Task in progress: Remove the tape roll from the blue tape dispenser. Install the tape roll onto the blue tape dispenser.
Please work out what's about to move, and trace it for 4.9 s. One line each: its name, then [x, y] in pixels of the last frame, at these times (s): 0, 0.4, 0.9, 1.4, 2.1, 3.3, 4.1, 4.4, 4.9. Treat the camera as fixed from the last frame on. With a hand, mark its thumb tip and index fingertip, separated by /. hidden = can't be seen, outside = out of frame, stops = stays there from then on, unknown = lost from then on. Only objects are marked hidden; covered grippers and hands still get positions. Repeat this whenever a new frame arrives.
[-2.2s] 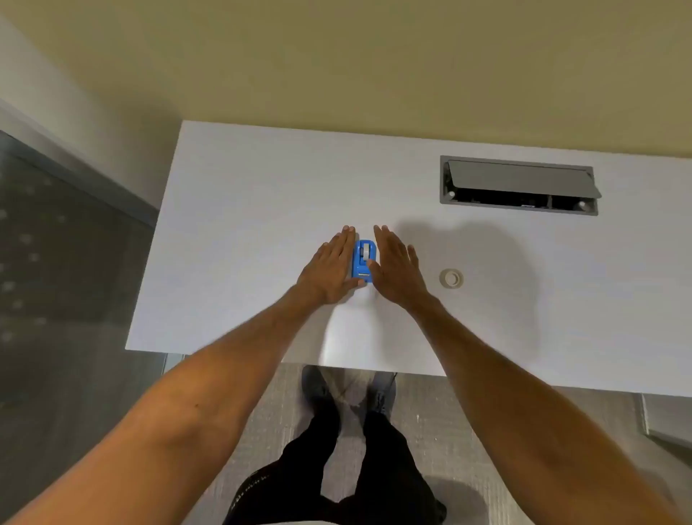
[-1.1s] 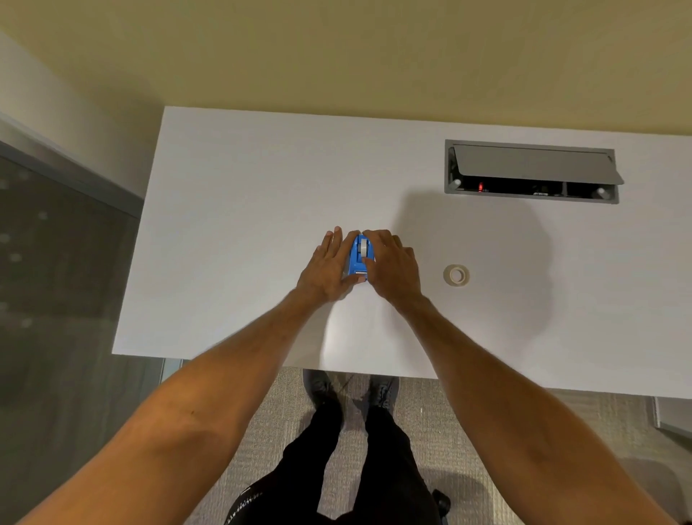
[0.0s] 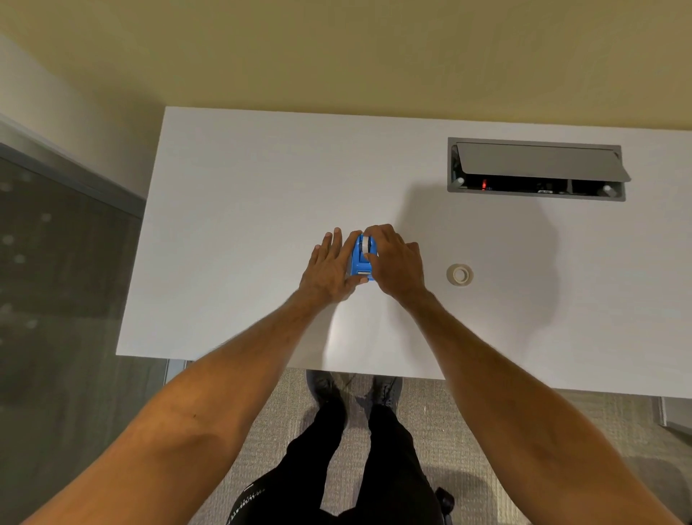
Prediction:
thin white tape roll: [365, 245] [370, 242] [371, 250] [365, 261] [356, 262] [349, 251] [321, 247] [305, 242] [303, 237]
small black tape spindle: hidden hidden hidden hidden [361, 260] [359, 253] [358, 247] stops
left hand: [372, 272]/[351, 233] [370, 275]/[352, 232] [344, 265]/[342, 235] [361, 258]/[360, 255] [353, 268]/[348, 261] [350, 259]/[342, 241] [327, 253]/[319, 239] [307, 255]/[301, 237] [307, 251]/[298, 230]
right hand: [362, 266]/[374, 239] [373, 247]/[375, 232] [378, 258]/[374, 240] [371, 271]/[372, 248] [365, 267]/[364, 255] [359, 258]/[357, 252] [362, 255]/[360, 245] [363, 257]/[362, 244] [363, 253]/[362, 239]

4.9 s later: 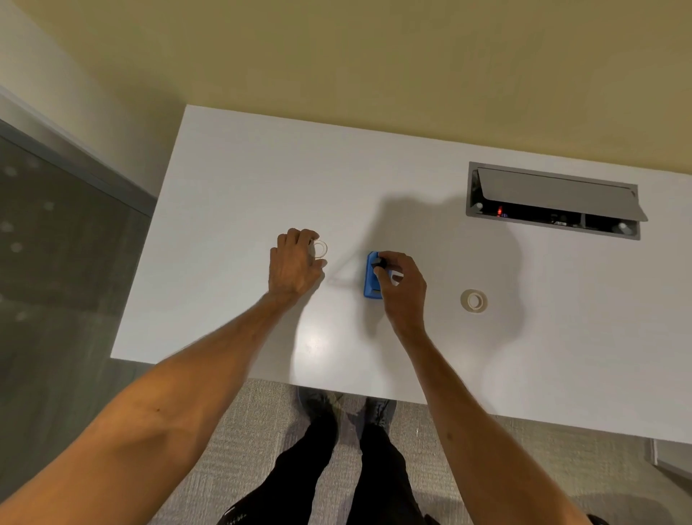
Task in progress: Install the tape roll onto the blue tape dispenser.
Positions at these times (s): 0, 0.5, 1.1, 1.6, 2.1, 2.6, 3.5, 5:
clear yellowish tape roll: [474, 301] [474, 301] [474, 301] [474, 301] [474, 301] [477, 301] [443, 288] [410, 279]
small black tape spindle: [381, 263] [390, 268] [437, 295] [447, 300] [447, 300] [439, 300] [431, 287] [405, 277]
left hand: [320, 264]/[313, 241] [375, 286]/[371, 258] [432, 300]/[434, 285] [440, 300]/[444, 295] [442, 302]/[446, 293] [433, 301]/[438, 292] [425, 288]/[424, 279] [398, 282]/[402, 272]
right hand: [381, 272]/[382, 258] [392, 277]/[394, 264] [438, 300]/[442, 291] [459, 316]/[470, 294] [470, 327]/[490, 298] [473, 316]/[487, 300] [436, 304]/[451, 276] [407, 293]/[418, 269]

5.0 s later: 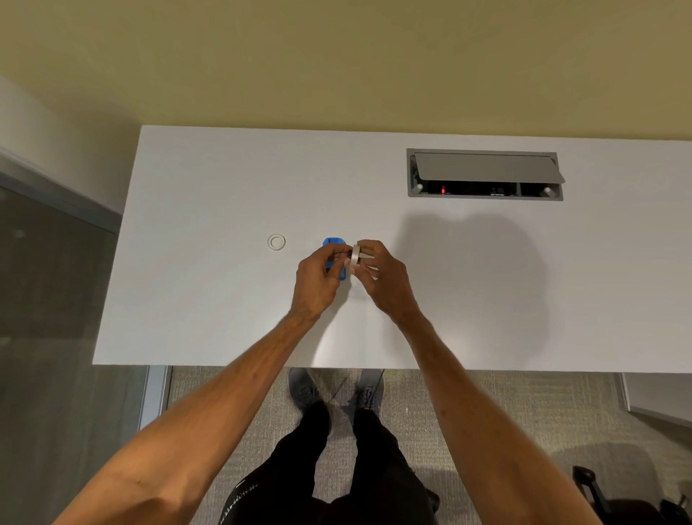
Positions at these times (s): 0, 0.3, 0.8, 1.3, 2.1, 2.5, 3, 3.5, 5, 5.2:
clear yellowish tape roll: [355, 255] [352, 256] [348, 256] [341, 256] [332, 244] stops
left hand: [344, 259]/[347, 250] [342, 260]/[343, 250] [337, 260]/[336, 249] [333, 257]/[334, 250] [341, 271]/[324, 250] [343, 264]/[333, 253] [344, 261]/[333, 250] [341, 264]/[333, 247] stops
right hand: [352, 267]/[360, 246] [351, 264]/[357, 248] [348, 265]/[351, 248] [342, 263]/[345, 248] [337, 252]/[339, 235] [338, 248]/[340, 234] [335, 250]/[341, 239] stops

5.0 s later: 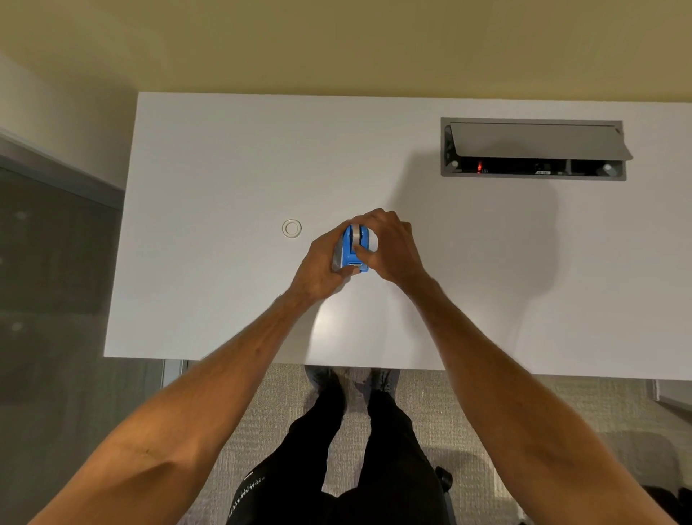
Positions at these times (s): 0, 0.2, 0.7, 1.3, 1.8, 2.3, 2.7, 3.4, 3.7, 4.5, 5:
left hand: [368, 261]/[357, 232] [365, 262]/[354, 233] [364, 266]/[351, 229] [363, 257]/[350, 227] [359, 247]/[352, 227] stops
right hand: [352, 245]/[358, 223] [354, 243]/[362, 224] [355, 244]/[363, 230] [359, 245]/[360, 226] [372, 252]/[369, 241] [376, 252]/[370, 251] [358, 247]/[360, 233] [358, 236]/[359, 232] [356, 245]/[360, 233] [360, 229]/[359, 227] [358, 245]/[359, 227]

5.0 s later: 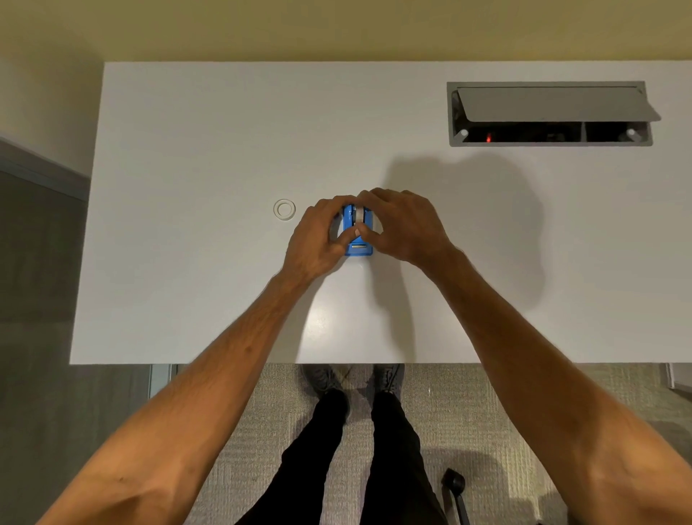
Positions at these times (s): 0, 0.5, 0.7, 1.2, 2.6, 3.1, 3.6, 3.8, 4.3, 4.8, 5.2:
left hand: [361, 224]/[353, 201] [362, 224]/[352, 203] [362, 223]/[353, 204] [362, 225]/[354, 204] [363, 223]/[353, 205] [362, 228]/[354, 205] [363, 228]/[355, 205] [365, 227]/[354, 203] [361, 228]/[354, 204] [361, 250]/[344, 201] [361, 249]/[343, 202]
right hand: [362, 222]/[362, 201] [363, 220]/[365, 206] [364, 215]/[368, 207] [359, 219]/[369, 206] [363, 210]/[370, 208] [377, 203]/[364, 195] [364, 214]/[363, 209] [365, 210]/[366, 210] [365, 207]/[368, 212] [363, 215]/[370, 219] [373, 231]/[373, 234]

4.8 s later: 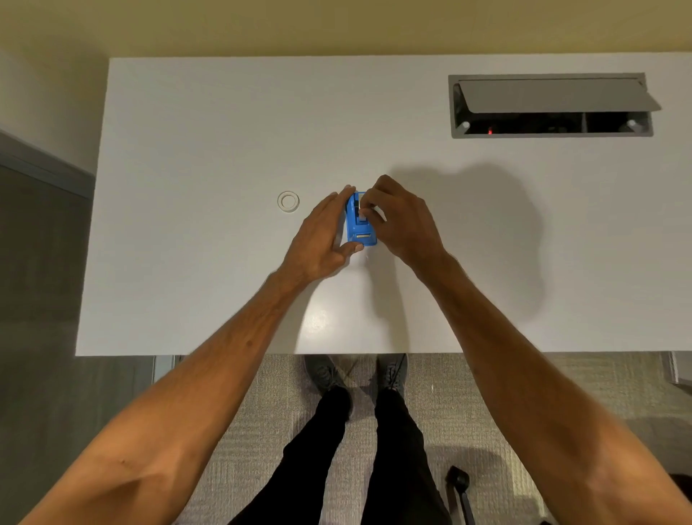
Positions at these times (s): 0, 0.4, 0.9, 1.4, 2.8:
right hand: [367, 205]/[375, 209] [377, 222]/[377, 225] [376, 240]/[376, 231] [370, 246]/[374, 238] [373, 269]/[373, 245]

